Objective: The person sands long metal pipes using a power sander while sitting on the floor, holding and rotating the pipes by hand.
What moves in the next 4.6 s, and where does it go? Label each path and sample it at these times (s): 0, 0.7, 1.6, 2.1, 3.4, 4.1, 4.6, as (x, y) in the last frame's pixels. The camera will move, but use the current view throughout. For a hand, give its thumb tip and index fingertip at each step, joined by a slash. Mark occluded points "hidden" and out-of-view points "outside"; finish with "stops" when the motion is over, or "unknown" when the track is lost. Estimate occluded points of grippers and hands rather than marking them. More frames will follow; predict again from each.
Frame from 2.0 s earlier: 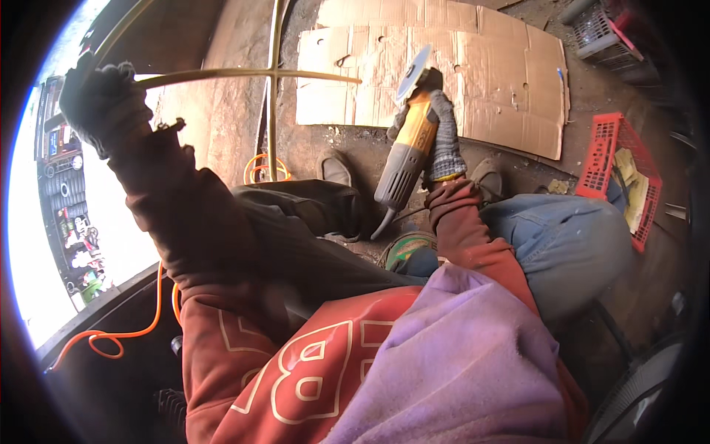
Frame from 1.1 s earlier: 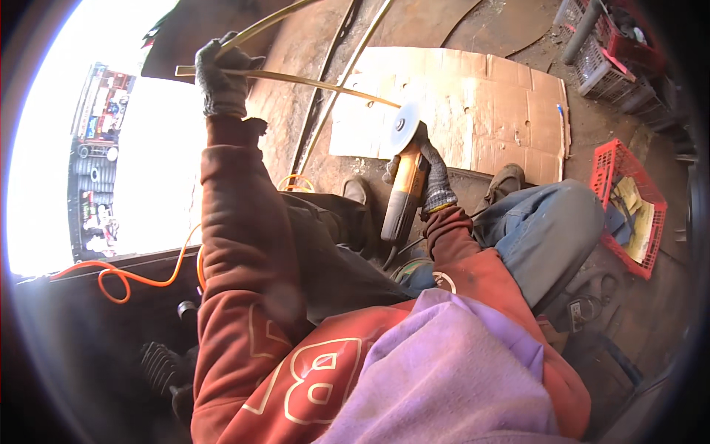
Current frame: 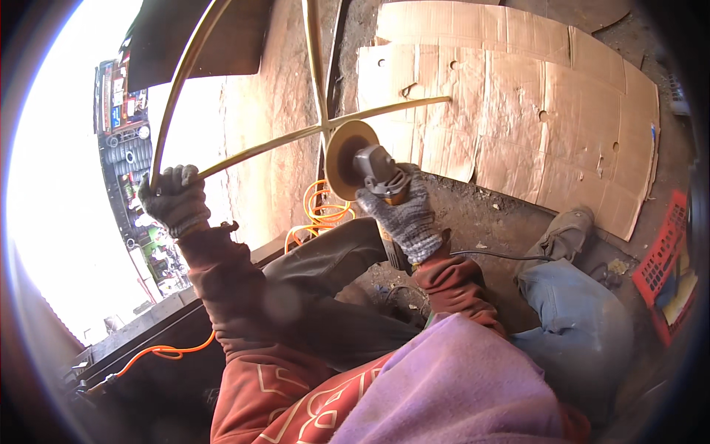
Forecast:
yellow angle grinder with sanding disc: (384, 200) (374, 185) (419, 167) (431, 161) (429, 168) (389, 172) (412, 172)
welded brass-colored pipe frame: (288, 135) (286, 137) (286, 125) (285, 126) (285, 122) (307, 148) (301, 150)
left hand: (143, 176)/(157, 193) (138, 182)/(151, 196) (138, 175)/(149, 186) (141, 173)/(151, 185) (165, 163)/(169, 162) (151, 164)/(146, 161) (159, 178)/(157, 172)
right hand: (358, 193)/(379, 169) (354, 179)/(377, 160) (401, 144)/(421, 139) (419, 135)/(436, 133) (406, 149)/(425, 143) (374, 161)/(400, 147) (400, 151)/(421, 144)

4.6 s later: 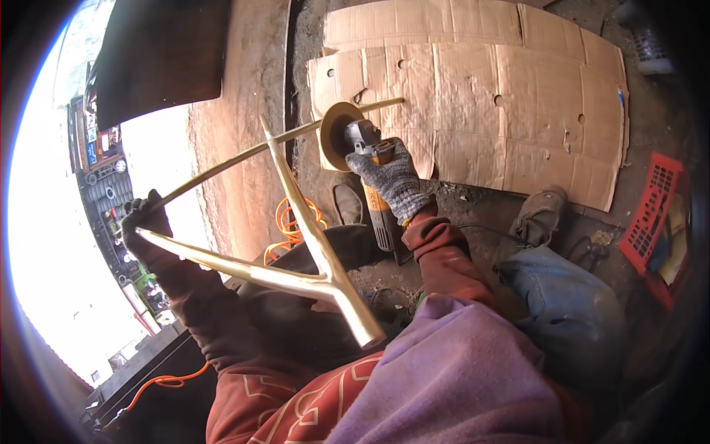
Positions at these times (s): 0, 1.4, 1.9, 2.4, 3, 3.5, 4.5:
yellow angle grinder with sanding disc: (371, 178) (374, 177) (382, 172) (379, 170) (367, 187) (361, 191) (340, 194)
left hand: (133, 217)/(131, 211) (138, 208)/(141, 207) (130, 223)/(128, 207) (125, 219)/(121, 207) (119, 224)/(114, 207) (120, 221)/(116, 206) (125, 228)/(119, 213)
right hand: (355, 160)/(376, 148) (357, 160)/(376, 152) (364, 152)/(381, 147) (361, 152)/(376, 144) (345, 175)/(362, 161) (339, 177)/(356, 162) (326, 189)/(344, 167)

